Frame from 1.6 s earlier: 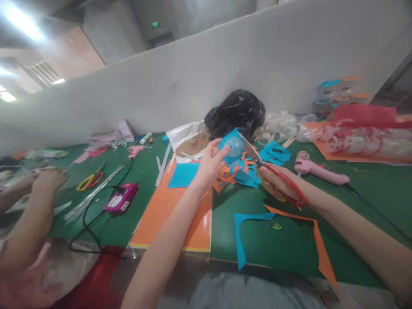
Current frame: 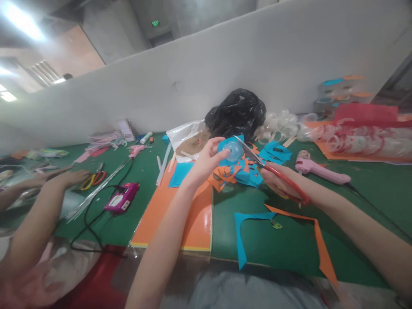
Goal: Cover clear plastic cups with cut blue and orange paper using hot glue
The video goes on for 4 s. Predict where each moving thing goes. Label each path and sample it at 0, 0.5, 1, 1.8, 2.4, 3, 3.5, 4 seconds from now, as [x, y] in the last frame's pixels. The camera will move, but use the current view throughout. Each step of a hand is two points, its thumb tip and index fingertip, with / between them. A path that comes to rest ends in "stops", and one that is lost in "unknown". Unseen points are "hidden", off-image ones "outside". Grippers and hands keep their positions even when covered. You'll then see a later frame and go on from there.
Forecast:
left hand: [229, 149]/[226, 141] [224, 145]/[219, 136] [227, 148]/[222, 138] [221, 143]/[211, 134] [219, 142]/[216, 138] [226, 144]/[218, 136] [228, 145]/[218, 135] [225, 143]/[211, 139]

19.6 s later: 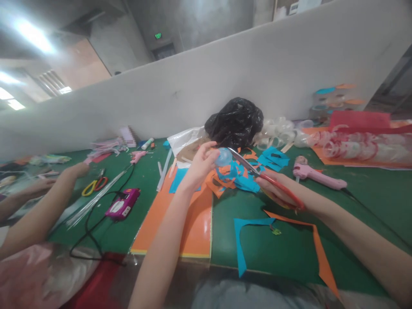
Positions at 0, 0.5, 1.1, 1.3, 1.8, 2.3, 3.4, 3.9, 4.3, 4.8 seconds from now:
clear plastic cup with blue paper: [223, 157] [223, 156] [225, 159] [236, 165] [247, 172] stops
large red and yellow scissors: [261, 175] [255, 176] [254, 178] [256, 182] [258, 189] stops
left hand: [220, 150]/[217, 145] [222, 151]/[216, 146] [225, 156]/[219, 149] [240, 165]/[232, 155] [250, 175]/[243, 163] [250, 176]/[243, 163] [250, 176]/[243, 162] [250, 177]/[241, 161] [250, 177]/[244, 161] [250, 178]/[245, 161]
right hand: [250, 181]/[267, 188] [257, 178]/[264, 180] [254, 175]/[254, 171] [250, 176]/[250, 170] [248, 179]/[251, 173] stops

